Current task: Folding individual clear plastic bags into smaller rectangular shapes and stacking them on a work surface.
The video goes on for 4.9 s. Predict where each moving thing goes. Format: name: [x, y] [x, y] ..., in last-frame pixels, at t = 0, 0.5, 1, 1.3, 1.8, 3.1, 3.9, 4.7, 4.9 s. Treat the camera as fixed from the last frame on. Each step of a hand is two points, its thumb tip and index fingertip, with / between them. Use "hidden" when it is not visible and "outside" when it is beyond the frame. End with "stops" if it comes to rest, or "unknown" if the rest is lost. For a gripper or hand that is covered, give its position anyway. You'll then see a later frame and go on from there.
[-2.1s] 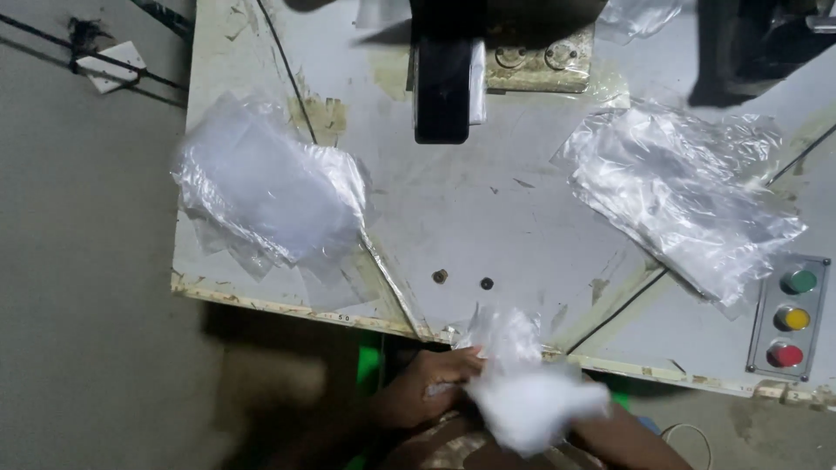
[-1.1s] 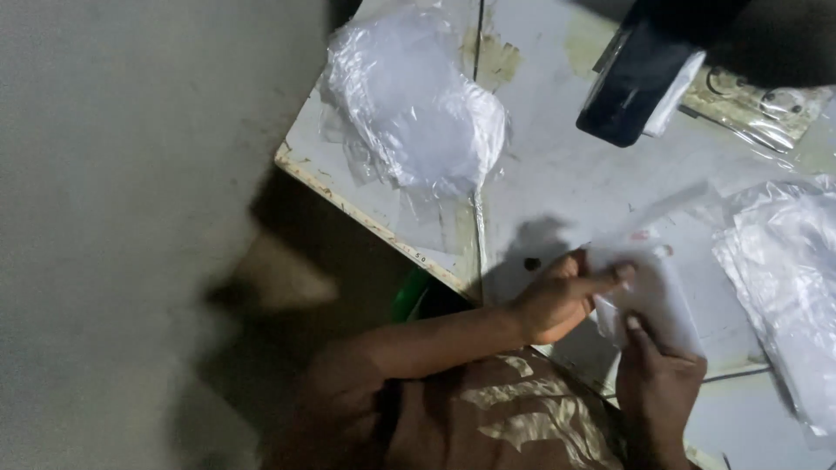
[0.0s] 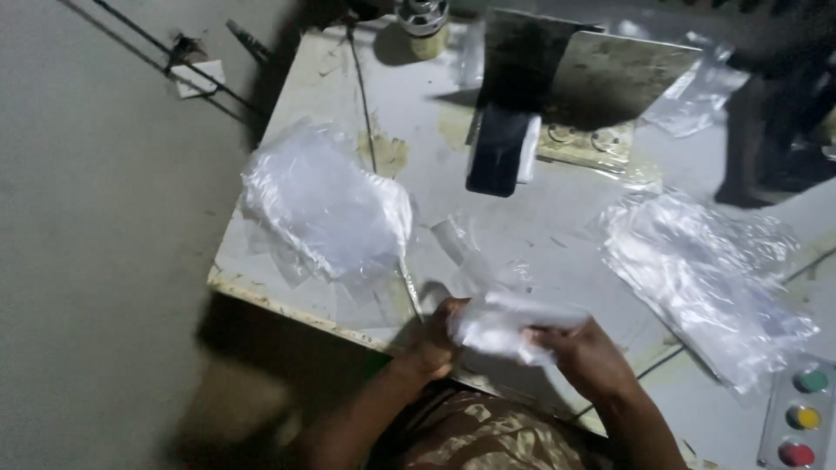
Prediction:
first bundle of clear plastic bags: [509, 326] [572, 283] [616, 352] [612, 350] [598, 331] [681, 348] [666, 345] [702, 401] [702, 401]
second bundle of clear plastic bags: [705, 281] [705, 281] [705, 281] [705, 281] [705, 281] [705, 281] [705, 281] [705, 281] [692, 269]
narrow crumpled clear plastic bag: [460, 251] [460, 251] [460, 251] [460, 251] [460, 251] [460, 251] [460, 251] [460, 251] [476, 238]
left hand: [467, 310]/[494, 307] [557, 301]/[567, 284] [597, 352]/[607, 311] [580, 355]/[583, 300] [563, 343]/[575, 299] [597, 315]/[626, 302] [600, 362]/[626, 351] [621, 352]/[637, 321] [525, 287]/[534, 266]
right hand: [528, 335]/[518, 314] [566, 320]/[571, 284] [601, 333]/[583, 341] [644, 340]/[641, 314] [570, 351]/[595, 304] [685, 291]/[691, 259] [795, 194]/[782, 202] [705, 337]/[756, 287] [713, 288]/[752, 234]

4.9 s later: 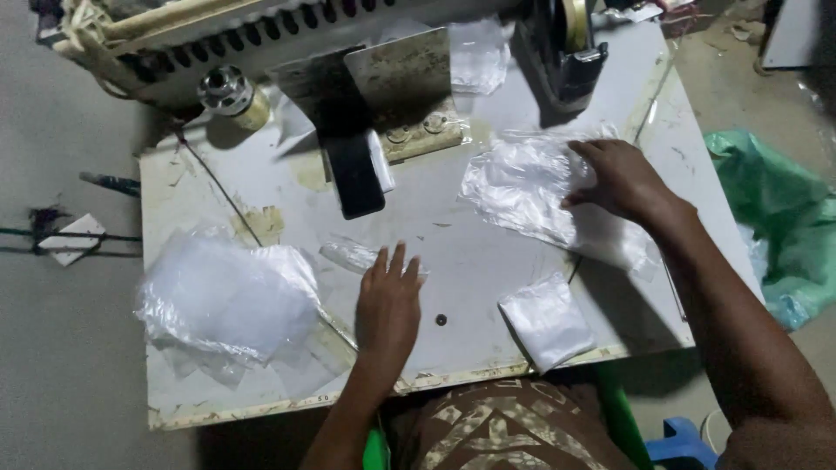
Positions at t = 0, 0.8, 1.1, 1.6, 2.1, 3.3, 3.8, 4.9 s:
second bundle of clear plastic bags: [549, 193] [490, 219] [483, 405] [456, 392] [477, 297] [404, 334] [400, 280] [455, 278]
left hand: [421, 280]/[420, 259] [466, 294]/[461, 271] [445, 416]/[469, 405] [425, 415]/[435, 389] [434, 326]/[412, 284] [412, 327]/[414, 326] [422, 286]/[428, 267] [458, 299]/[451, 249]
right hand: [570, 201]/[574, 143] [500, 291]/[505, 274] [517, 417]/[487, 399] [490, 396]/[462, 385] [503, 315]/[499, 306] [437, 326]/[423, 311] [450, 285]/[443, 256] [467, 297]/[464, 250]

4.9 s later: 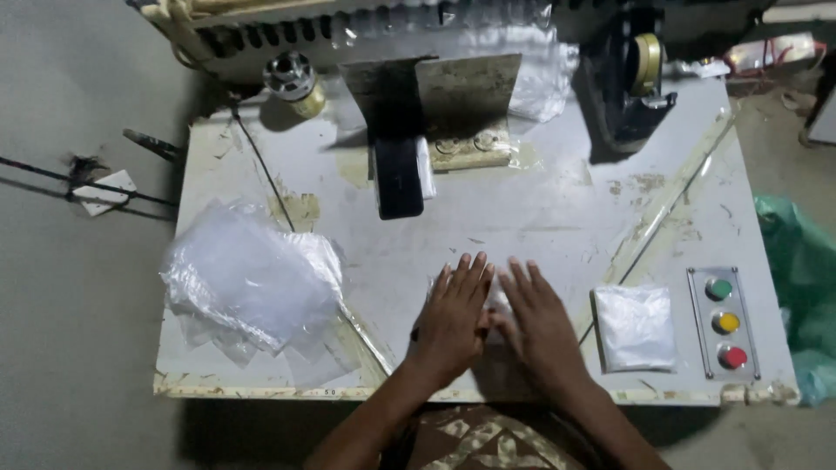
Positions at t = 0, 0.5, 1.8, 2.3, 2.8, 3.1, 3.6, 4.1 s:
second bundle of clear plastic bags: [496, 298] [494, 295] [513, 372] [513, 379] [513, 368] [516, 267] [500, 289] [529, 291]
left hand: [488, 318]/[490, 267] [475, 309]/[476, 272] [489, 344]/[505, 346] [508, 350]/[508, 342] [515, 338]/[512, 319] [491, 282]/[506, 267] [472, 316]/[511, 301] [538, 314]/[544, 319]
right hand: [497, 318]/[504, 271] [506, 321]/[519, 275] [533, 362]/[518, 346] [529, 353]/[528, 353] [520, 339]/[521, 331] [629, 166]/[650, 127] [665, 63]/[663, 65] [562, 282]/[567, 274]

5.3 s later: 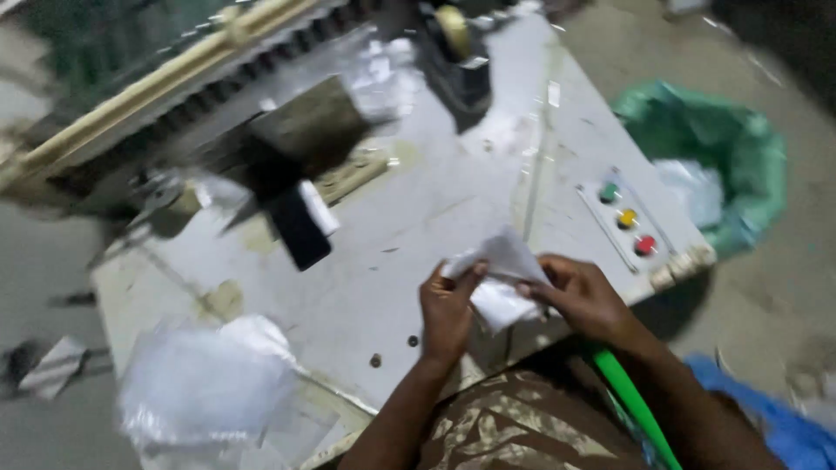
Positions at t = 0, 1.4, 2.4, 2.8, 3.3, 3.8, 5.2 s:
third bundle of clear plastic bags: hidden [365, 65] [374, 65] [372, 70] [369, 67] [364, 69] [465, 103]
left hand: [485, 265]/[478, 249] [382, 250]/[374, 229] [383, 253]/[375, 231] [385, 253]/[376, 232] [386, 253]/[377, 231] [389, 254]/[379, 233] [456, 128]/[465, 135]
right hand: [524, 291]/[519, 276] [379, 19]/[375, 59] [418, 60]/[394, 73] [372, 50]/[381, 60] [393, 84]/[398, 87] [394, 75]/[388, 75] [507, 154]/[508, 139]

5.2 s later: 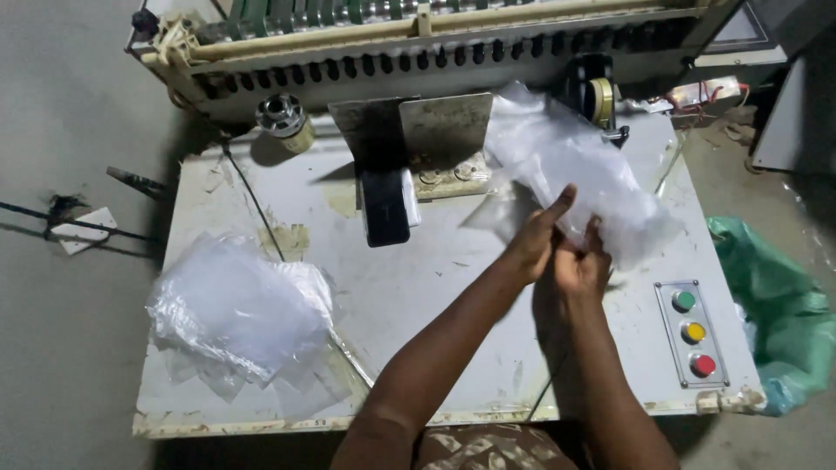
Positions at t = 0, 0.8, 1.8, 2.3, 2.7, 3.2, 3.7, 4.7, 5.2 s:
third bundle of clear plastic bags: [581, 176] [415, 375] [442, 300] [487, 315] [499, 437] [477, 443] [495, 414] [456, 387] [447, 404]
left hand: [576, 195]/[567, 202] [422, 362]/[412, 359] [428, 294]/[414, 287] [467, 312]/[448, 283] [430, 456]/[460, 431] [449, 429]/[465, 449] [465, 381]/[455, 383] [274, 359]/[276, 359] [432, 373]/[443, 359]
right hand: [596, 235]/[600, 222] [490, 361]/[471, 314] [552, 288]/[581, 230] [492, 308]/[494, 307] [534, 458]/[492, 453] [511, 451]/[481, 431] [524, 413]/[496, 387] [477, 381]/[462, 363] [459, 406]/[439, 375]

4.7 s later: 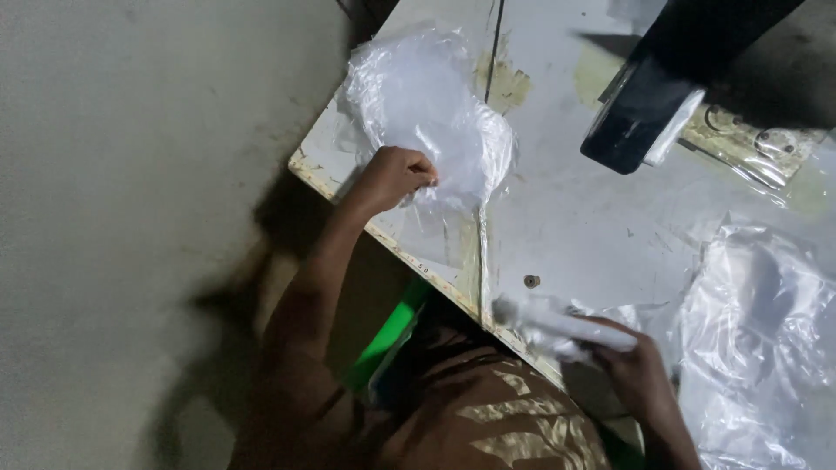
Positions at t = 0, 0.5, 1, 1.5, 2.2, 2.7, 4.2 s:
third bundle of clear plastic bags: [568, 329] [564, 341] [724, 332] [635, 275] [636, 311] [611, 306] [637, 323]
left hand: [435, 178]/[435, 179] [573, 306]/[588, 302] [661, 339]/[709, 316] [675, 361]/[684, 357] [607, 319]/[635, 263] [582, 314]/[594, 267] [589, 330]/[641, 322]
right hand: [596, 342]/[592, 315] [581, 354]/[576, 312] [712, 335]/[724, 304] [650, 334]/[637, 311] [660, 334]/[683, 295] [610, 331]/[649, 296] outside

